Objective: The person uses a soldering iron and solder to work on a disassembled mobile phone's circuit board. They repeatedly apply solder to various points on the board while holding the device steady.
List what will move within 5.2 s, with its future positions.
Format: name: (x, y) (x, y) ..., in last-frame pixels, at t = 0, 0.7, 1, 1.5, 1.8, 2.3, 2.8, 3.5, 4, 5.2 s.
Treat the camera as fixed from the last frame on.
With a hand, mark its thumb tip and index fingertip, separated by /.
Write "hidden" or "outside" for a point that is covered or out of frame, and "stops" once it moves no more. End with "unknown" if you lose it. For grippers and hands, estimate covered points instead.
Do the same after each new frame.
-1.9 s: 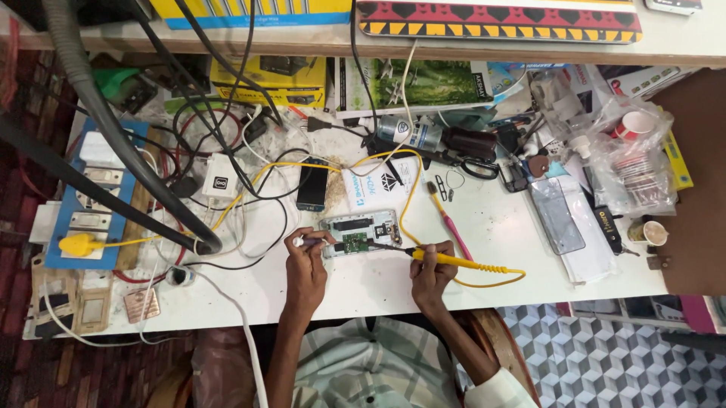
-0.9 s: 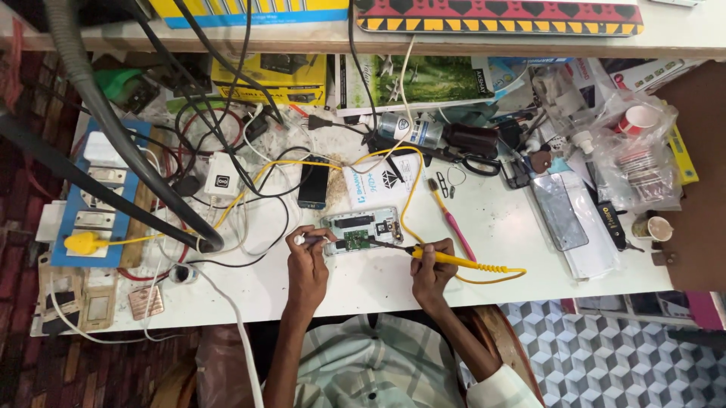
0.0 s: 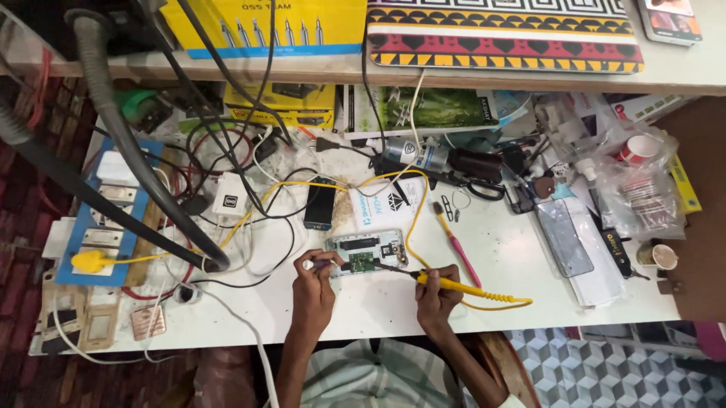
yellow soldering iron: (448, 283) (448, 283) (446, 278) (451, 288) (454, 287) (459, 287) (457, 285) (446, 280) (457, 298) (456, 295)
right hand: (435, 268)/(432, 276) (434, 269)/(432, 279) (434, 269)/(431, 277) (437, 275)/(435, 283) (440, 274)/(437, 280) (451, 275)/(444, 278) (445, 272)/(440, 276) (424, 264)/(430, 276) (434, 282)/(428, 288) (441, 282)/(440, 283)

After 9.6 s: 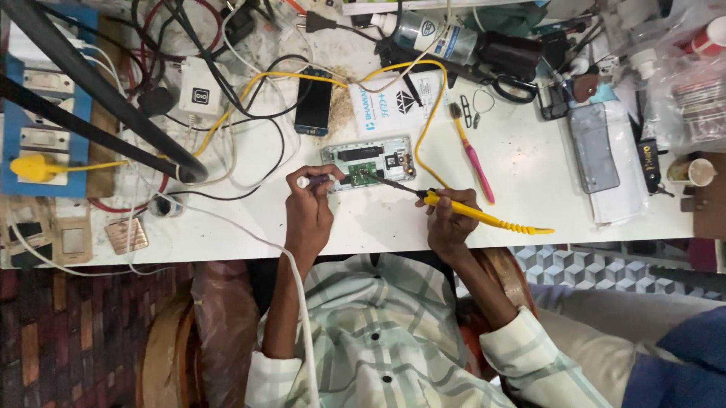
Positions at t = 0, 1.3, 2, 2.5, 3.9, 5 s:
yellow soldering iron: (462, 209) (489, 194) (493, 209) (488, 215) (490, 216) (480, 208)
purple screwdriver with white cap: (316, 180) (312, 180) (322, 154) (322, 177) (319, 190) (334, 193)
opened phone with green circuit board: (369, 163) (366, 164) (377, 175) (372, 170) (369, 186) (365, 180)
left hand: (323, 181)/(315, 170) (319, 182)/(316, 177) (331, 163)/(328, 155) (323, 197)/(325, 182) (328, 187)/(329, 185) (339, 190)/(340, 180)
right hand: (444, 197)/(443, 194) (484, 191)/(474, 185) (481, 202)/(477, 198) (479, 210)/(486, 200) (481, 202)/(476, 200) (471, 196)/(465, 196)

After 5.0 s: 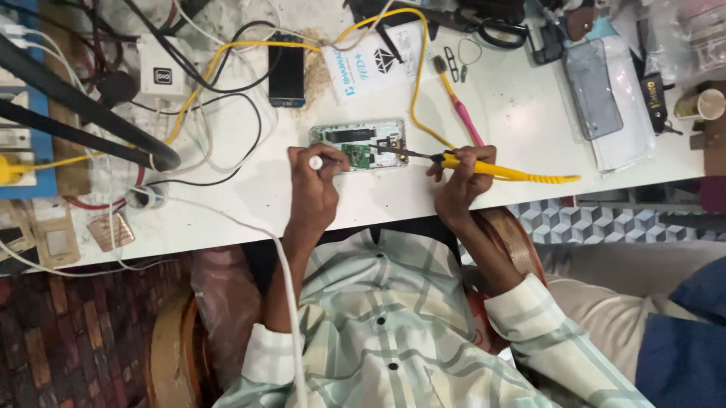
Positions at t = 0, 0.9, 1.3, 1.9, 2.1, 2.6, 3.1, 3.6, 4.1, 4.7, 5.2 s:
yellow soldering iron: (481, 167) (464, 170) (467, 174) (464, 174) (465, 170) (459, 171) (461, 174) (458, 173) (450, 180) (447, 184) (446, 186)
left hand: (331, 161)/(330, 150) (321, 158)/(320, 149) (327, 159)/(320, 147) (318, 164)/(313, 152) (319, 163)/(314, 151) (319, 168)/(313, 155) (319, 166)/(314, 153) (323, 166)/(318, 158) stops
right hand: (470, 154)/(465, 156) (449, 156)/(447, 157) (453, 163)/(450, 162) (448, 161)/(445, 163) (450, 160)/(445, 162) (444, 162)/(441, 163) (445, 162)/(441, 163) (443, 165)/(440, 164) (434, 172)/(435, 169) (431, 178)/(432, 173) (426, 180)/(426, 178)

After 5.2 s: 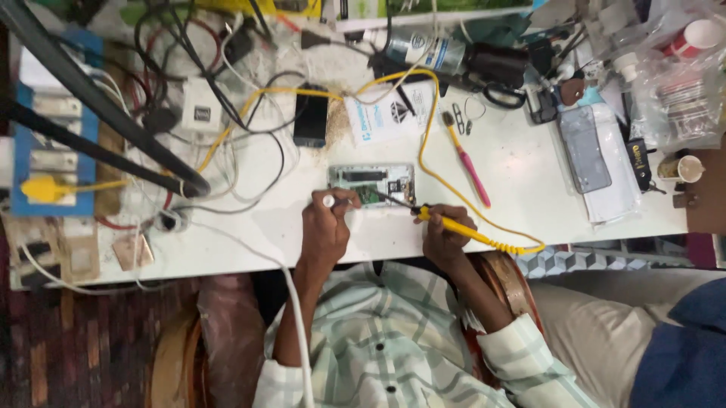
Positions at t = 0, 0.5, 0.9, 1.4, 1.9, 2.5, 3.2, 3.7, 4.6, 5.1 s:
yellow soldering iron: (450, 224) (443, 235) (446, 234) (460, 223) (449, 227) (458, 225) (455, 226) (445, 227) (427, 228) (447, 223)
purple screwdriver with white cap: (339, 202) (332, 207) (332, 203) (331, 206) (323, 204) (311, 195) (324, 195) (327, 194) (711, 254) (308, 201)
left hand: (341, 203)/(338, 198) (334, 202)/(334, 196) (333, 203)/(337, 195) (333, 203)/(336, 195) (322, 200)/(329, 191) (311, 196)/(317, 186) (325, 196)/(328, 186) (329, 193)/(331, 185) (616, 201)/(672, 243) (299, 199)/(309, 190)
right hand: (432, 218)/(432, 216) (431, 221)/(433, 220) (432, 221)/(431, 222) (442, 213)/(449, 208) (431, 218)/(435, 210) (441, 217)/(442, 215) (439, 219)/(436, 220) (424, 219)/(428, 218) (425, 221)/(428, 221) (428, 213)/(430, 214)

